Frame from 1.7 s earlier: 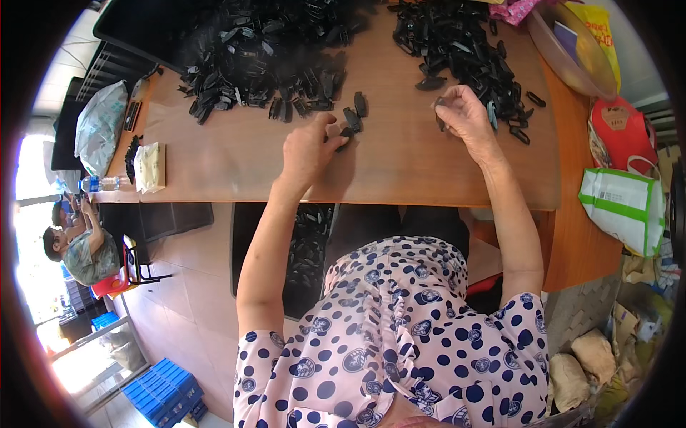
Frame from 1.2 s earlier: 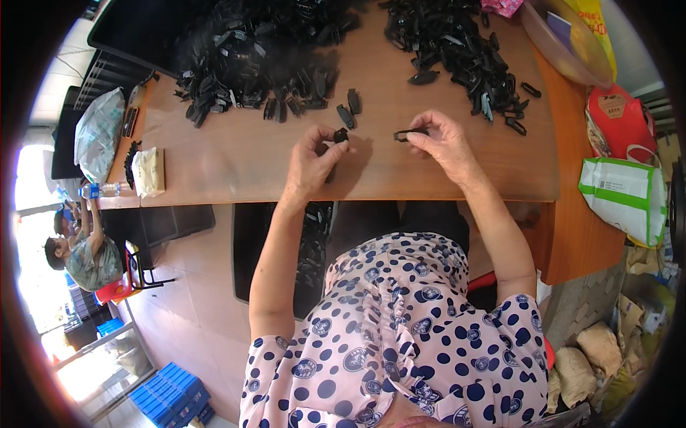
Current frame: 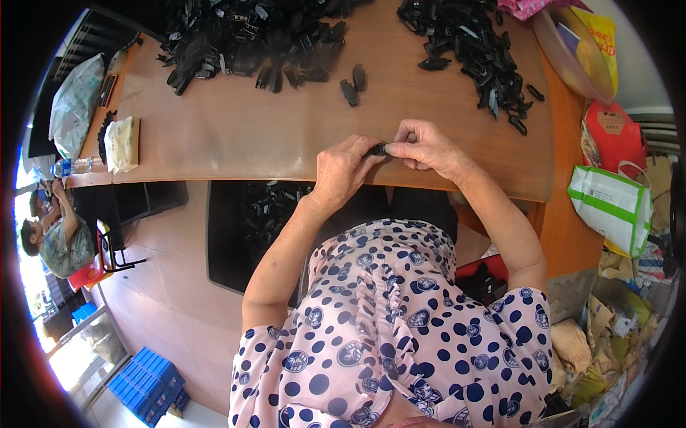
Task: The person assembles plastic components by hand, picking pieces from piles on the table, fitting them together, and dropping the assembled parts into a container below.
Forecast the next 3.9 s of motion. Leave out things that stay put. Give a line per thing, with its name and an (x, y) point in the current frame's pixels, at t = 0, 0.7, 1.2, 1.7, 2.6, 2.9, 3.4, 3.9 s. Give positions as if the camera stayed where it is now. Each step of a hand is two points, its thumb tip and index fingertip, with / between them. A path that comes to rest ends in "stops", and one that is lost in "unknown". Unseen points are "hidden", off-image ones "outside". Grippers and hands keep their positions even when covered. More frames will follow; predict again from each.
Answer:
black plastic clip body: (374, 150) (332, 187) hidden hidden hidden hidden hidden hidden
black plastic loop frame: (386, 150) (339, 193) hidden hidden hidden hidden hidden hidden
black plastic clip body: (348, 92) (348, 92) (348, 92) (347, 90) (368, 148) (376, 155) (378, 166) (391, 138)
black plastic loop frame: (434, 63) (434, 63) (434, 63) (432, 57) (397, 142) (394, 154) (391, 166) (395, 149)
left hand: (377, 157)/(375, 143) (333, 197)/(336, 185) (258, 209)/(242, 196) (354, 93)/(337, 92) (372, 156)/(371, 136) (373, 164)/(375, 144) (375, 174)/(378, 158) (387, 140)/(394, 134)
right hand: (388, 149)/(396, 149) (338, 188)/(320, 196) (373, 124)/(376, 105) (429, 61)/(432, 53) (405, 136)/(405, 132) (396, 150)/(399, 144) (393, 164)/(397, 163) (402, 133)/(364, 141)

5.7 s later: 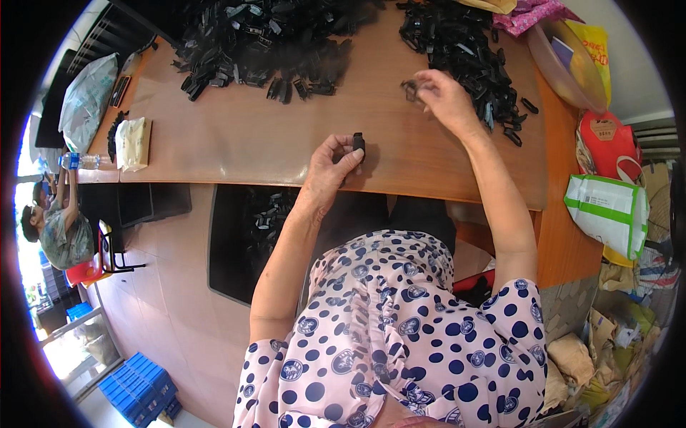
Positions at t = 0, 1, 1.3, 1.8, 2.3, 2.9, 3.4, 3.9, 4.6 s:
black plastic clip body: (358, 147) (373, 159) (381, 161) (377, 183) (354, 187) (297, 205) hidden hidden hidden
black plastic loop frame: (414, 88) (410, 148) (401, 158) (390, 181) (363, 187) (303, 206) hidden hidden hidden
black plastic loop frame: (408, 91) (388, 106) (388, 106) (388, 106) (388, 106) (388, 106) (388, 106) (385, 103) (378, 156)
black plastic clip body: hidden hidden hidden hidden hidden hidden (272, 89) (268, 97) (358, 155)
left hand: (362, 153)/(360, 146) (380, 167)/(375, 154) (385, 169)/(383, 155) (377, 188)/(376, 174) (356, 194)/(352, 182) (291, 208)/(305, 201) (258, 138)/(249, 129) (270, 106)/(263, 100) (360, 164)/(362, 151)
right hand: (419, 93)/(415, 78) (412, 146)/(396, 141) (407, 157)/(406, 152) (393, 180)/(398, 176) (363, 180)/(365, 180) (302, 214)/(288, 211) (376, 130)/(372, 116) (393, 113)/(383, 99) (384, 152)/(373, 151)

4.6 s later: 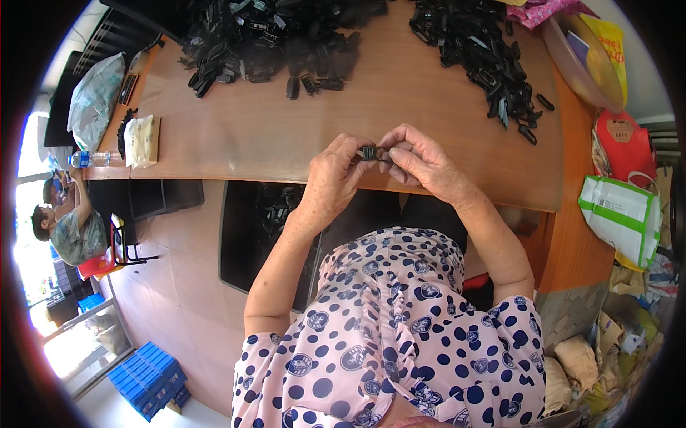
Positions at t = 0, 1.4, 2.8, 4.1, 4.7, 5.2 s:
black plastic clip body: (366, 153) (384, 145) hidden hidden hidden hidden
black plastic clip body: hidden hidden (297, 124) (358, 142) (375, 153) (373, 175)
black plastic loop frame: hidden hidden (377, 105) (391, 139) (392, 152) (385, 174)
left hand: (368, 162)/(370, 148) (386, 158)/(387, 146) (286, 123)/(297, 107) (371, 146)/(367, 129) (376, 161)/(376, 147) (373, 183)/(374, 166)
right hand: (392, 150)/(382, 149) (392, 138)/(380, 156) (437, 83)/(432, 73) (392, 139)/(388, 131) (394, 148)/(390, 144) (387, 168)/(390, 167)

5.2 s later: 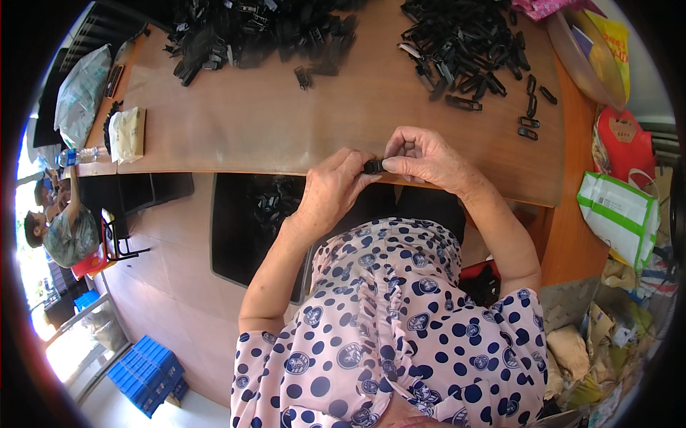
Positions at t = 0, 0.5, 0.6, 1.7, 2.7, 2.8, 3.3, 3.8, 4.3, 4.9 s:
black plastic clip body: (372, 167) (356, 184) (349, 179) hidden hidden hidden hidden hidden hidden hidden
black plastic loop frame: (385, 166) (366, 184) (359, 181) hidden hidden hidden hidden hidden hidden hidden
black plastic clip body: (303, 78) (303, 78) (303, 78) (303, 78) (383, 134) (392, 136) (415, 87) (408, 111) (405, 130) (397, 159)
black plastic loop frame: (463, 103) (463, 103) (463, 103) (461, 102) (461, 95) (462, 94) (447, 90) (430, 108) (422, 127) (407, 160)
black plastic loop frame: hidden hidden hidden hidden hidden hidden (446, 93) (441, 109) (432, 126) (444, 132)
left hand: (371, 176)/(373, 158) (360, 194)/(357, 175) (357, 189)/(353, 169) (283, 111)/(290, 90) (391, 147)/(392, 123) (398, 150)/(401, 130) (428, 95)/(427, 89) (409, 120)/(412, 103) (402, 139)/(408, 117) (399, 167)/(402, 151)
right hand: (387, 161)/(389, 159) (363, 179)/(359, 181) (358, 171)/(343, 177) (473, 108)/(463, 89) (460, 109)/(461, 76) (460, 110)/(462, 76) (443, 106)/(446, 71) (438, 110)/(440, 99) (428, 131)/(425, 120) (411, 156)/(409, 154)

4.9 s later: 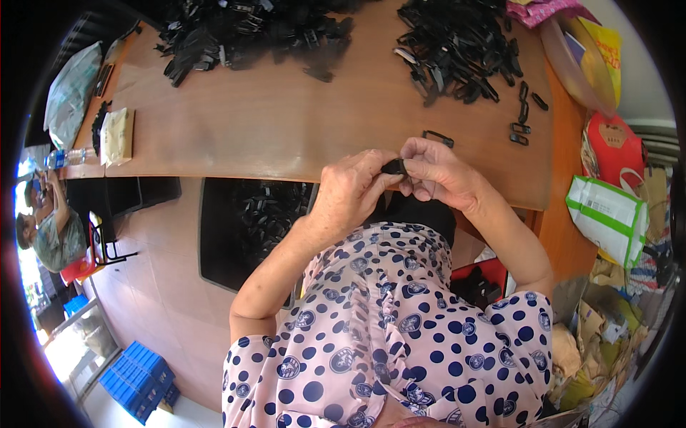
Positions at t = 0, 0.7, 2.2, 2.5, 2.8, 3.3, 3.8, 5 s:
black plastic clip body: (392, 167) (368, 137) hidden hidden hidden hidden hidden hidden
black plastic loop frame: (402, 168) (367, 147) hidden hidden hidden hidden hidden hidden
black plastic loop frame: (437, 139) (437, 139) (405, 163) (401, 164) (387, 177) (360, 180) hidden hidden
black plastic clip body: (318, 74) (318, 74) (379, 157) (378, 162) (374, 177) (355, 174) (269, 213) hidden
black plastic loop frame: (519, 139) (519, 139) (519, 139) (519, 139) (519, 139) (519, 139) (519, 139) (482, 123)
left hand: (393, 174)/(396, 159) (366, 124)/(371, 125) (380, 165)/(382, 148) (377, 169)/(381, 154) (373, 184)/(376, 166) (361, 189)/(357, 171) (287, 221)/(282, 207) (319, 96)/(332, 79)
right hand: (406, 164)/(403, 161) (394, 170)/(385, 157) (406, 156)/(401, 153) (402, 160)/(398, 155) (390, 173)/(391, 172) (362, 171)/(342, 174) (317, 216)/(306, 206) (476, 120)/(478, 111)

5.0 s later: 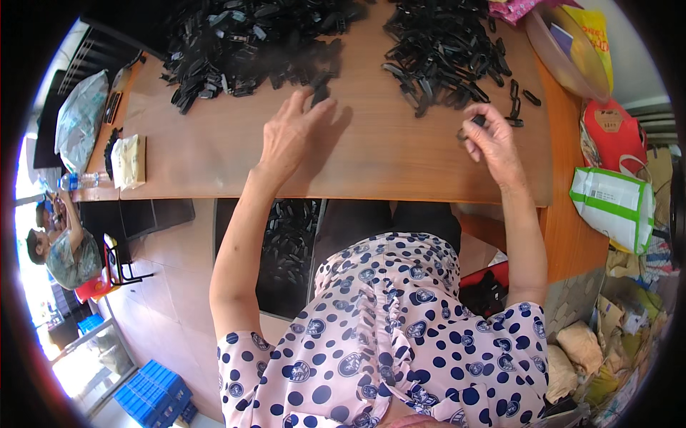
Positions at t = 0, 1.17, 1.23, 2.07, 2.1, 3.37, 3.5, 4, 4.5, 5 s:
black plastic clip body: (319, 94) (349, 128) (359, 135) (375, 161) (374, 163) (394, 134) (390, 138) hidden hidden hidden
black plastic loop frame: (472, 126) (382, 152) (386, 149) (392, 160) (391, 162) (398, 138) (390, 146) hidden hidden hidden
black plastic clip body: hidden hidden hidden hidden hidden hidden hidden (324, 82) (362, 136) (361, 169)
black plastic loop frame: (513, 122) (513, 122) (513, 122) (513, 122) (513, 122) (513, 122) (513, 122) (522, 120) (404, 138) (380, 168)
left hand: (313, 116)/(324, 98) (339, 125)/(349, 111) (349, 135)/(360, 122) (367, 171)/(371, 155) (367, 172)/(370, 157) (393, 136)/(405, 141) (377, 118)/(385, 122) (320, 92)/(314, 87) (371, 149)/(367, 125) (361, 178)/(364, 161)
right hand: (466, 124)/(467, 114) (386, 147)/(388, 148) (388, 144)/(389, 144) (396, 154)/(398, 149) (395, 156)/(397, 151) (394, 143)/(376, 158) (415, 158)/(409, 154) (518, 123)/(520, 118) (411, 140)/(407, 134) (381, 167)/(379, 164)

